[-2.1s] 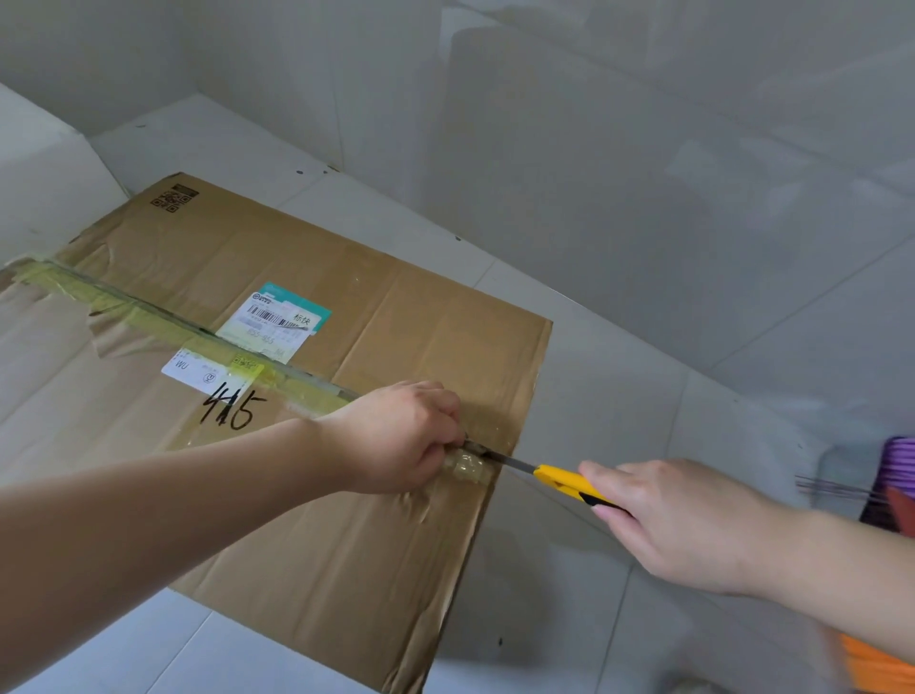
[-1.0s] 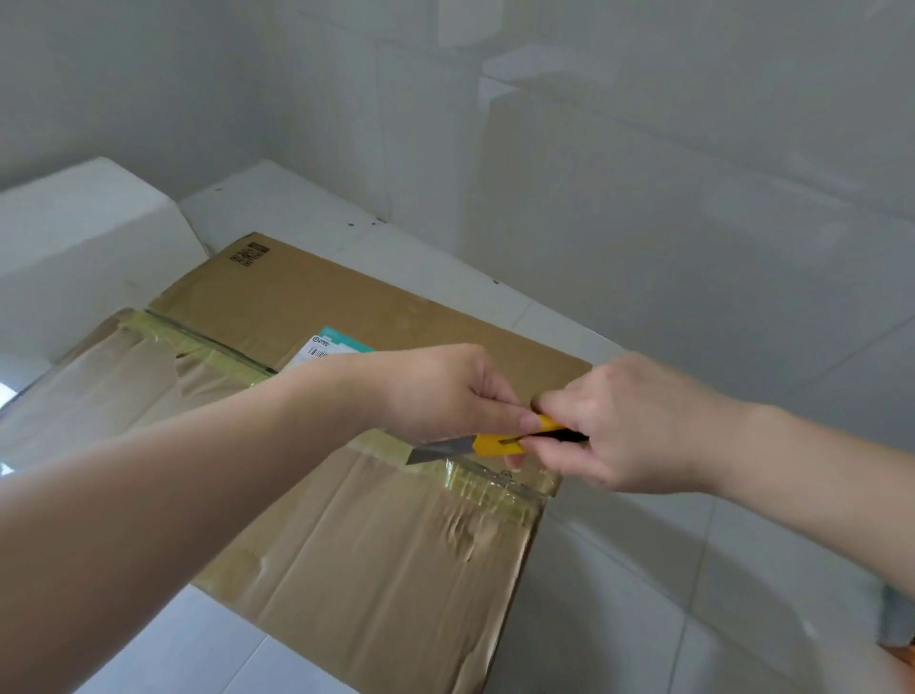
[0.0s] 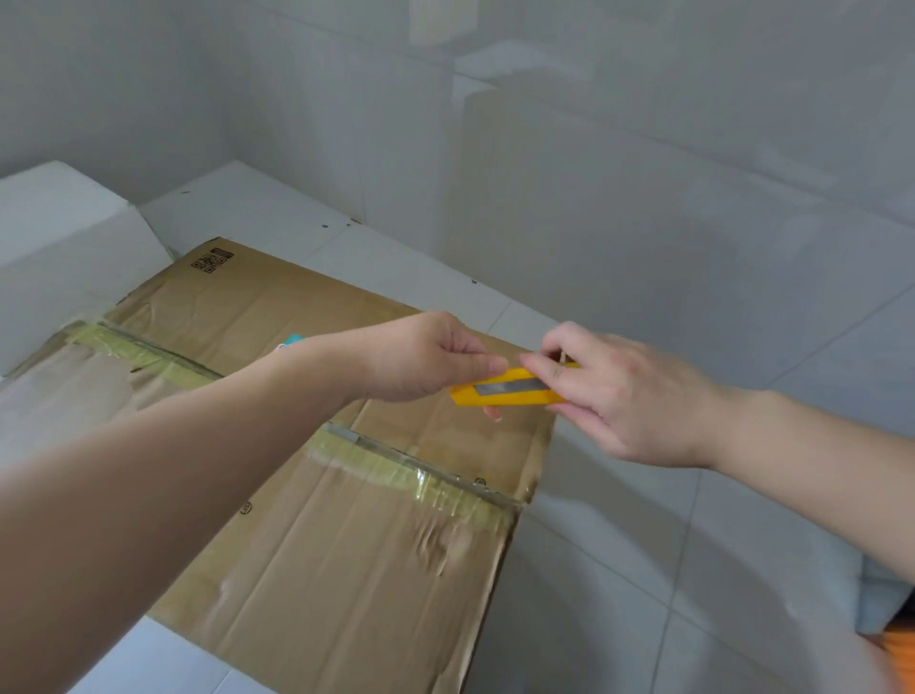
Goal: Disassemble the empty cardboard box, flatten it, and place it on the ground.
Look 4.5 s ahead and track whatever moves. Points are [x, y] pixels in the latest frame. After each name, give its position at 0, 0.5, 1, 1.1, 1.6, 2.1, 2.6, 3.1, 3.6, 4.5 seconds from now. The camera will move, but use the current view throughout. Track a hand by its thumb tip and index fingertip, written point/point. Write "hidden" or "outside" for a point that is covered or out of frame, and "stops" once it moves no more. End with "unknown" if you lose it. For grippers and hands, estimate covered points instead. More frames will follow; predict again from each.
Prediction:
brown cardboard box: [286, 458] [286, 458] [286, 458] [286, 458] [286, 458] [286, 458] [341, 468] [355, 492] [365, 473] [364, 450]
yellow utility knife: [518, 388] [676, 396] [682, 425] [681, 427] [692, 440] stops
left hand: [513, 357]/[498, 398] [614, 392]/[618, 389] [640, 414]/[643, 408] [640, 416]/[642, 411] [627, 388]/[633, 384] [332, 358]/[368, 373] [251, 313]/[294, 322] [116, 446]/[154, 447] [116, 463]/[153, 464] [247, 364]/[278, 354]
right hand: [551, 405]/[531, 366] [684, 404]/[687, 401] [709, 431]/[697, 430] [706, 432]/[696, 433] [651, 385]/[656, 373] [397, 418]/[390, 430] [259, 448]/[275, 491] outside [230, 666]/[241, 629] [458, 220]/[427, 199]

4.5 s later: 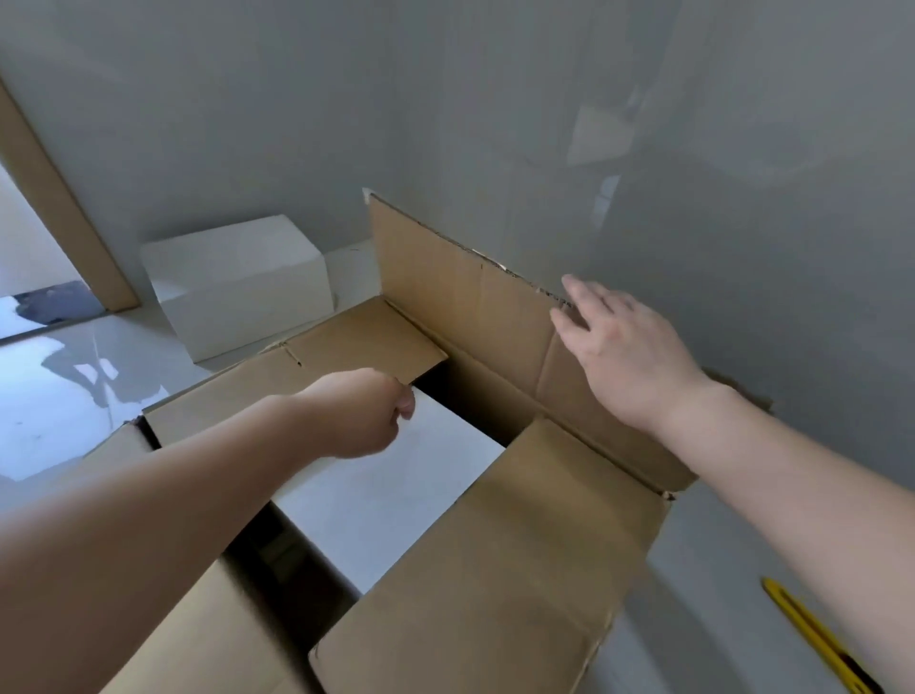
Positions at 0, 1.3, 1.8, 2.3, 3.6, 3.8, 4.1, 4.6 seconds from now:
brown cardboard box: [443, 515] [406, 531] [390, 501] [344, 453] [311, 528] [369, 528] [386, 524] [470, 596]
left hand: [388, 409]/[411, 407] [391, 477]/[368, 439] [296, 355]/[306, 316] [222, 375]/[224, 322] [518, 589]/[529, 575] outside outside [565, 595]/[575, 580]
right hand: [607, 336]/[577, 309] [458, 431]/[472, 384] [396, 398]/[413, 354] [288, 381]/[307, 342] outside/[662, 677] outside/[581, 625] [610, 675]/[602, 638] outside

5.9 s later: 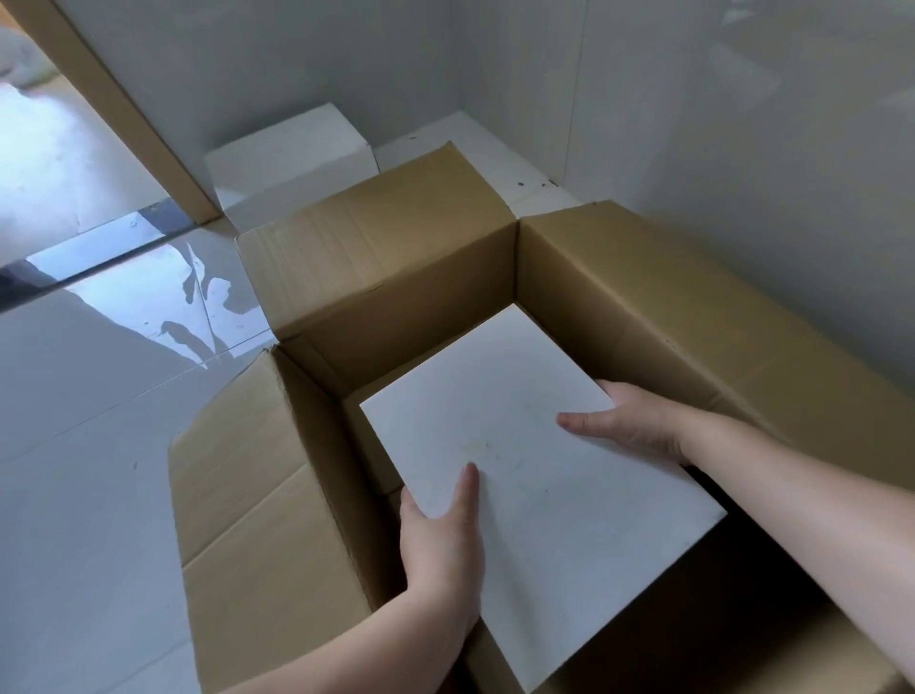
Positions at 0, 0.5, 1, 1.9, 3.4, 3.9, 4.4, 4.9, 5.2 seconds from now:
white foam box: [536, 479] [496, 324] hidden hidden [221, 88] [215, 89] [216, 65] [296, 33] [330, 27]
white foam box with front latch: [290, 165] [290, 165] [290, 165] [290, 165] [290, 165] [290, 165] [184, 157] [265, 134] [304, 129]
left hand: [472, 461]/[440, 464] [390, 253]/[347, 285] unknown
right hand: [556, 427]/[553, 409] [533, 259]/[564, 220] unknown

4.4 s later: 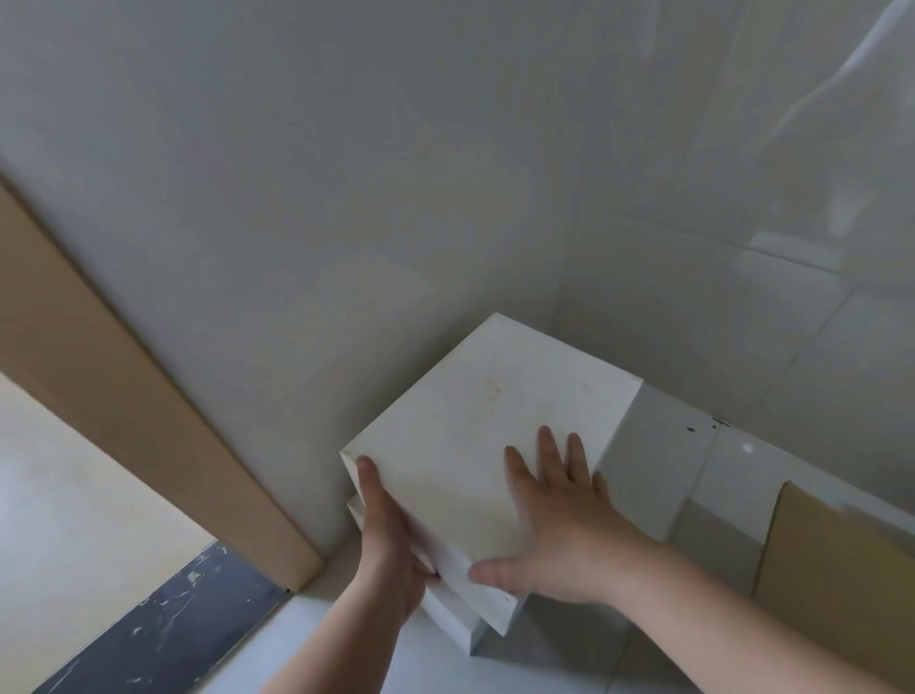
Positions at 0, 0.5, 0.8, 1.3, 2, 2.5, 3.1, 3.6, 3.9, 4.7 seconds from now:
white foam box: [486, 451] [554, 375] [571, 353] [580, 315] [569, 315] [571, 310] [567, 304] [567, 299] [574, 302] [581, 307]
white foam box with front latch: [450, 612] [513, 511] [540, 480] [554, 432] [545, 425] [556, 437] [577, 413] stops
left hand: [368, 453]/[426, 475] [486, 378]/[468, 422] [536, 369]/[499, 405] [548, 313]/[522, 356] [531, 334]/[523, 364] [611, 369]/[597, 319] [610, 373]/[593, 329] [607, 373]/[590, 328] [613, 369]/[596, 319] outside
right hand: [472, 564]/[509, 438] [558, 450]/[588, 364] [578, 411]/[622, 342] [586, 357]/[651, 304] [633, 326]/[637, 341] [569, 431]/[605, 404] [659, 283]/[635, 307] [634, 298]/[647, 313] [675, 310]/[691, 316] outside

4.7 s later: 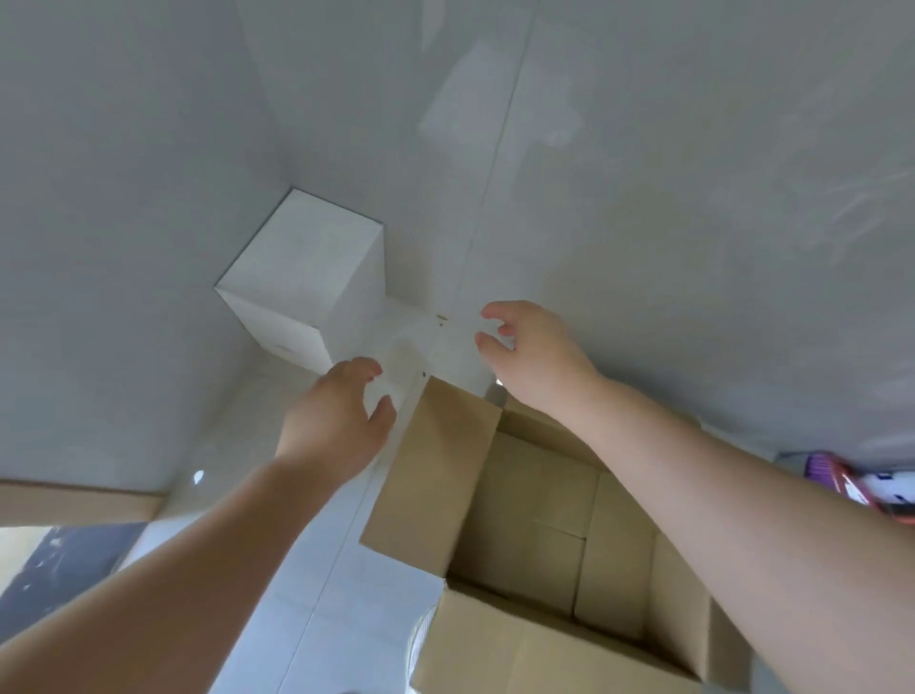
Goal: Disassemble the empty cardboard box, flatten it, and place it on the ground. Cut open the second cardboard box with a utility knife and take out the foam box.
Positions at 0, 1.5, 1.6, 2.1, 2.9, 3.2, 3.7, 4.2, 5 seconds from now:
brown cardboard box: [550, 544] [625, 565] [608, 559] [615, 569] [649, 598] [773, 585] [756, 578] [719, 585] [710, 659]
left hand: [385, 393]/[377, 362] [645, 563]/[635, 545] [635, 542]/[625, 525] [662, 518]/[670, 483] [667, 508]/[660, 498] [743, 455]/[755, 427] [674, 525]/[705, 492] [653, 579]/[675, 541] [690, 597]/[646, 543]
right hand: [480, 328]/[481, 306] [716, 496]/[721, 473] [699, 490]/[712, 469] [698, 520]/[693, 517] [729, 582]/[718, 559] [832, 514]/[863, 491] [761, 542]/[800, 535] [726, 576]/[758, 496] [734, 631]/[681, 571]

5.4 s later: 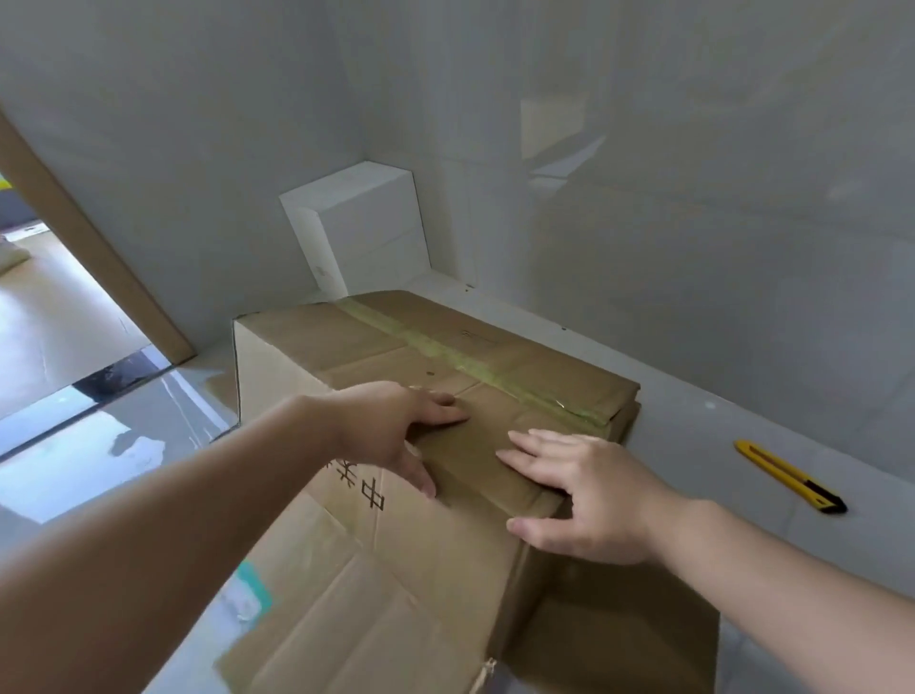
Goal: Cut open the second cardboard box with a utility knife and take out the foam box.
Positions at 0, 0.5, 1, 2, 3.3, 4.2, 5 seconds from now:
brown cardboard box: [429, 458] [445, 464] [437, 457] [474, 479] stops
yellow utility knife: [789, 477] [789, 477] [789, 477] [789, 477] [771, 416] [771, 533] [718, 545]
left hand: [439, 494]/[472, 405] [466, 492]/[449, 436] [474, 471]/[462, 421] [618, 455]/[590, 408] [617, 429]/[605, 407] [621, 546]/[628, 501] outside/[593, 573]
right hand: [513, 525]/[489, 448] [536, 516]/[534, 459] [531, 473]/[538, 425] [728, 484]/[733, 451] [759, 463]/[744, 444] [761, 520]/[750, 546] [709, 521]/[689, 534]

